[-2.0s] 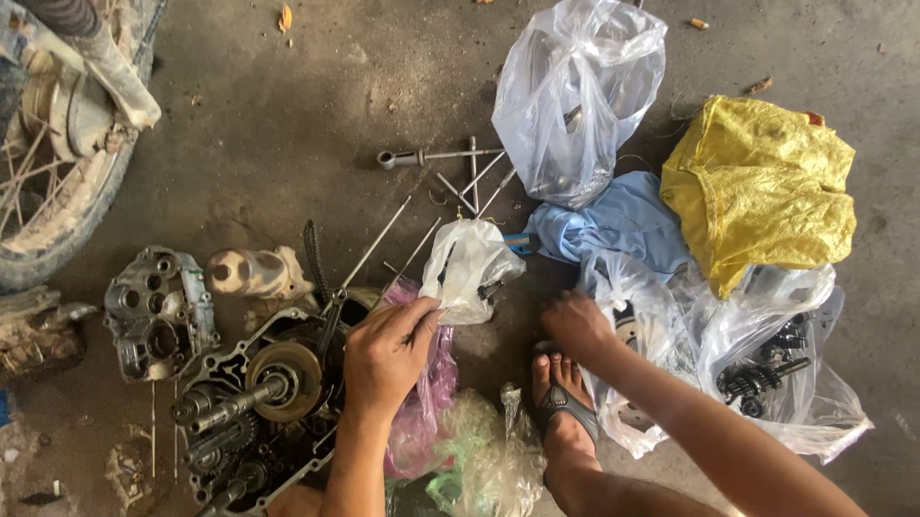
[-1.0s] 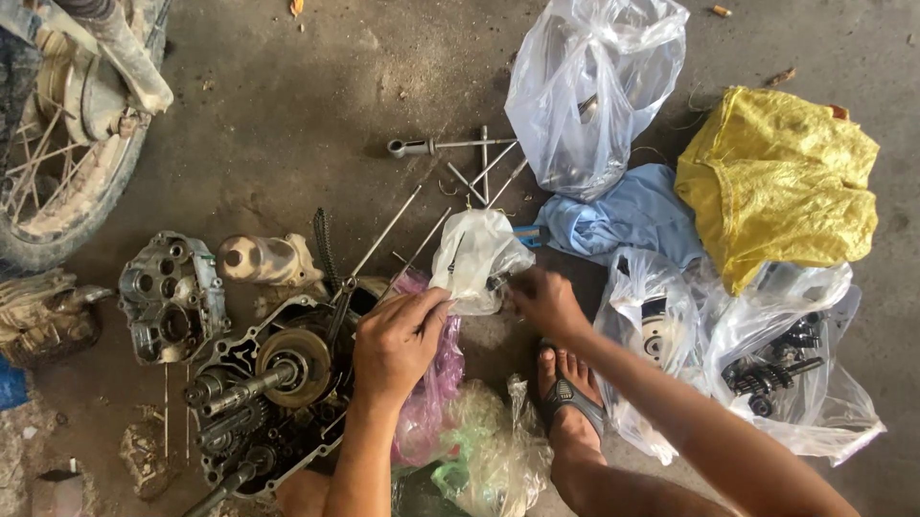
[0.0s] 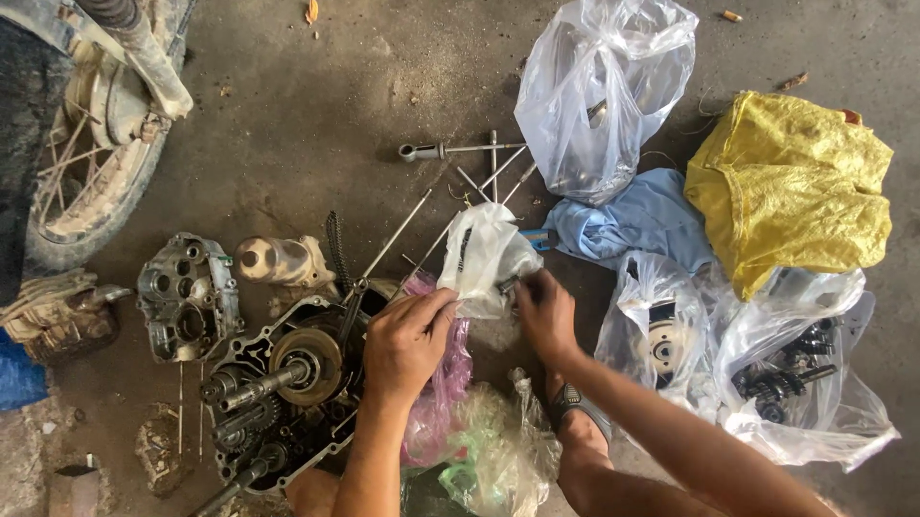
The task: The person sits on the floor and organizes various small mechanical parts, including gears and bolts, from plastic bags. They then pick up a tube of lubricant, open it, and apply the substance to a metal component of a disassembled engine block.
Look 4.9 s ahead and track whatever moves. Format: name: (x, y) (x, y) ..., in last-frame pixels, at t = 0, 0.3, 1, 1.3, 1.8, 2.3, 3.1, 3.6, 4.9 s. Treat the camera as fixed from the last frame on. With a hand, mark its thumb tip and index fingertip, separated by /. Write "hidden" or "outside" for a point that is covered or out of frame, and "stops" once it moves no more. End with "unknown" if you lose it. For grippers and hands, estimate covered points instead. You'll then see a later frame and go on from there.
pink plastic bag: (437, 385) (438, 379) (369, 441) stops
left hand: (454, 305)/(449, 292) (452, 301)/(450, 290) (456, 303)/(448, 294) (462, 309)/(457, 298) (483, 319)/(476, 313) (471, 296)/(465, 291) (473, 295)/(468, 290) (516, 309)/(506, 291) (449, 318)/(455, 347)
right hand: (515, 287)/(518, 280) (463, 396)/(463, 350) (489, 334)/(516, 280) (480, 297)/(478, 239) (504, 284)/(493, 270) (505, 301)/(508, 261) (523, 258)/(529, 213) (523, 311)/(524, 259) (558, 309)/(560, 307)

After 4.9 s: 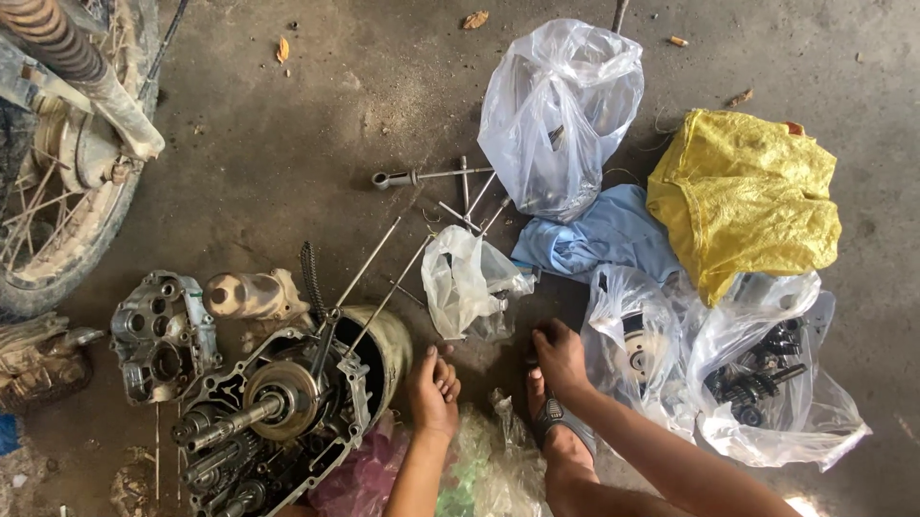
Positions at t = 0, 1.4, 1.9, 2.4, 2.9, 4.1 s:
small whitish plastic bag of parts: (471, 284) (471, 284) (440, 274) (452, 276) (596, 251) (630, 276)
handful of small bolts and nuts: hidden (442, 339) (455, 363) (442, 405) (443, 337) (411, 278)
left hand: (430, 347)/(437, 376) (427, 307)/(436, 332) (416, 326)/(471, 317) (427, 373)/(437, 400) (455, 327)/(461, 332) (438, 295)/(423, 270)
right hand: (537, 330)/(539, 328) (505, 370)/(512, 326) (481, 309)/(465, 258) (488, 304)/(480, 267) (613, 278)/(602, 258) (630, 305)/(619, 291)

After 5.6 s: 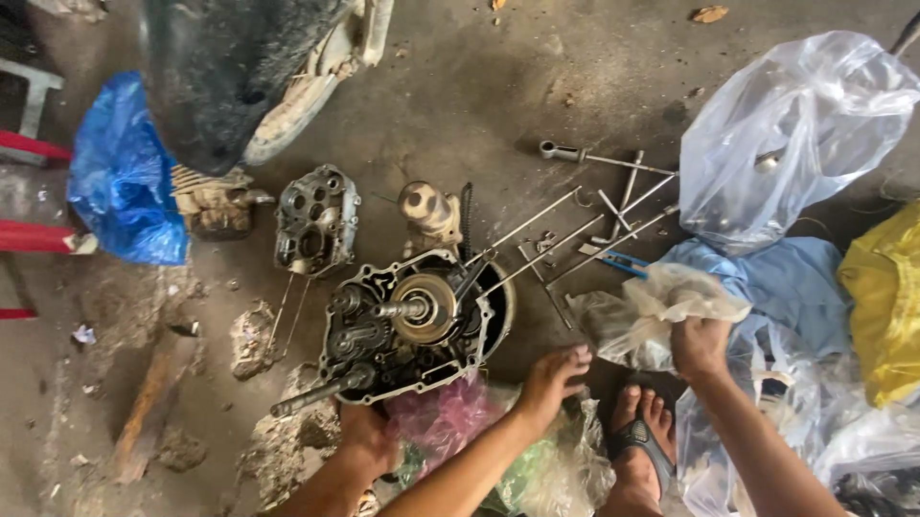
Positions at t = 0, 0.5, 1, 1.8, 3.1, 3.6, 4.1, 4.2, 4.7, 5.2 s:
small whitish plastic bag of parts: (658, 316) (651, 311) (654, 295) (654, 295) (654, 295) (654, 295) (654, 295) (654, 295) (605, 300) (569, 313)
pink plastic bag: (438, 416) (427, 420) (543, 408) (567, 359) (547, 378) (559, 340) (571, 365) (563, 360) (545, 354) (532, 360)
left hand: (565, 350)/(576, 347) (414, 448)/(423, 422) (588, 442)/(592, 389) (526, 393)/(531, 349) (526, 386)/(522, 321) (554, 353)/(555, 344) (522, 404)/(518, 409) (522, 414)/(515, 410) (493, 405)/(503, 400) (486, 404)/(490, 402)
right hand: (682, 295)/(684, 284) (649, 331)/(728, 287) (569, 428)/(556, 367) (581, 390)/(569, 381) (563, 482)/(551, 482) (594, 405)/(578, 376) (696, 358)/(678, 357) (735, 317)/(735, 297) (636, 331)/(637, 278) (603, 336)/(603, 309)

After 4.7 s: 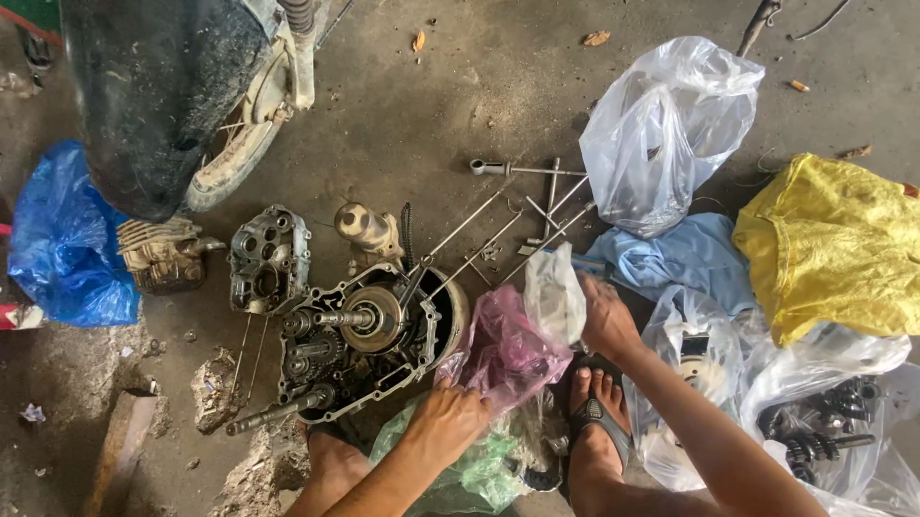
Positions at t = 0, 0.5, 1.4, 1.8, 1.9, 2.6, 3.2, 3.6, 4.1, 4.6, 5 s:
small whitish plastic bag of parts: (555, 294) (522, 310) (622, 282) (520, 316) (508, 330) (494, 398) (512, 395) (527, 377) (551, 344) hidden hidden
pink plastic bag: (506, 352) (496, 360) (495, 349) (468, 381) (467, 388) (510, 376) (503, 379) (522, 363) (563, 338) (540, 336) (526, 336)
left hand: (463, 408)/(473, 402) (457, 408)/(462, 406) (478, 421)/(507, 408) (489, 433)/(515, 418) (487, 438)/(513, 422) (498, 452)/(499, 459) (491, 493)/(512, 468) unknown
right hand: (588, 320)/(581, 271) (557, 327)/(554, 303) (635, 307)/(652, 297) (533, 352)/(531, 334) (518, 359)/(516, 337) (510, 383)/(481, 371) (515, 357)/(521, 349) (579, 306)/(573, 285) (636, 346)/(641, 331) (600, 391)/(568, 365) (537, 337)/(535, 331)

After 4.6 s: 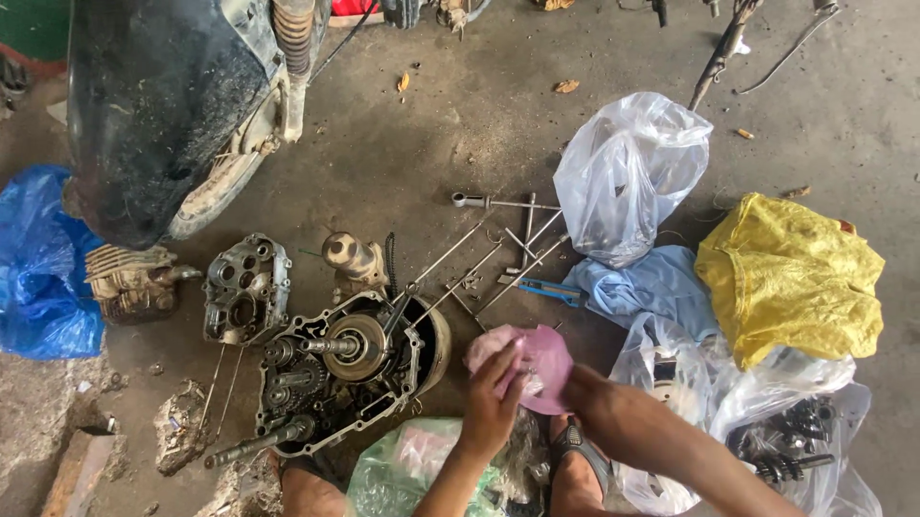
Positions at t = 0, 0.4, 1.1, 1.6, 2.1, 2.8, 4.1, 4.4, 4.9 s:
pink plastic bag: (523, 365) (509, 365) (520, 367) (514, 360) (520, 358) (679, 343) (837, 446) (679, 432) (688, 344)
yellow woven sack: (791, 279) (791, 279) (791, 279) (791, 279) (791, 279) (791, 279) (675, 186) (636, 125) (690, 107)
left hand: (526, 377)/(518, 347) (528, 383)/(506, 339) (516, 400)/(518, 387) (508, 407)/(509, 394) (510, 393)/(509, 394) (558, 345)/(562, 339) unknown
right hand: (582, 419)/(550, 393) (520, 366)/(518, 360) (535, 393)/(529, 392) (535, 379)/(524, 370) (518, 402)/(506, 363) (698, 365)/(696, 353) (844, 402)/outside (751, 316)/(731, 286) (817, 249)/(781, 227)

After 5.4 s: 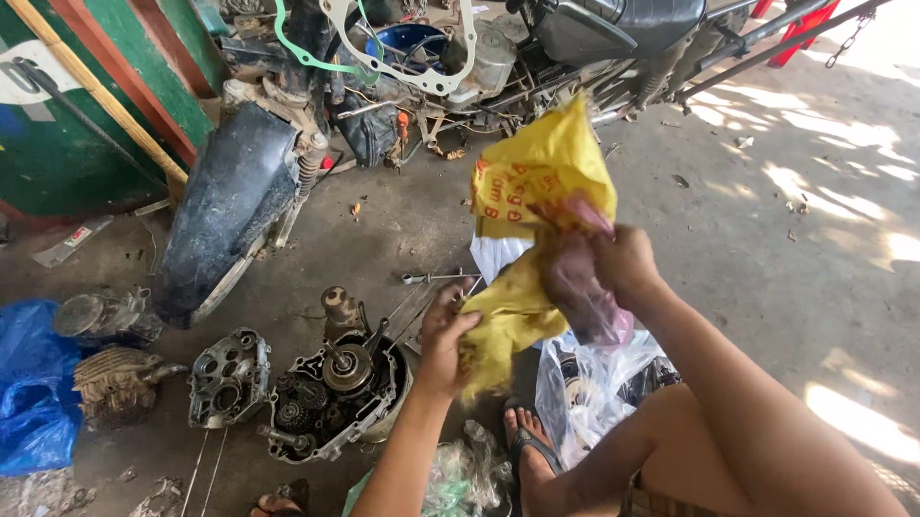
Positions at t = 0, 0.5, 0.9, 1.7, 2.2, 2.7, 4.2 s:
pink plastic bag: (585, 284) (573, 356) (579, 352) (636, 324) (647, 257) (592, 428) hidden
yellow woven sack: (535, 237) (460, 300) (468, 301) (511, 353) (527, 371) (497, 344) (585, 342)
left hand: (466, 315)/(467, 284) (518, 295)/(511, 256) (509, 313)/(499, 255) (469, 306)/(470, 300) (492, 291)/(507, 293) (507, 299)/(507, 299) (662, 421)/(656, 341)
right hand: (594, 234)/(587, 231) (545, 300)/(543, 312) (538, 314)/(536, 311) (612, 287)/(608, 277) (695, 217)/(696, 207) (558, 388)/(538, 366) (552, 330)/(546, 328)

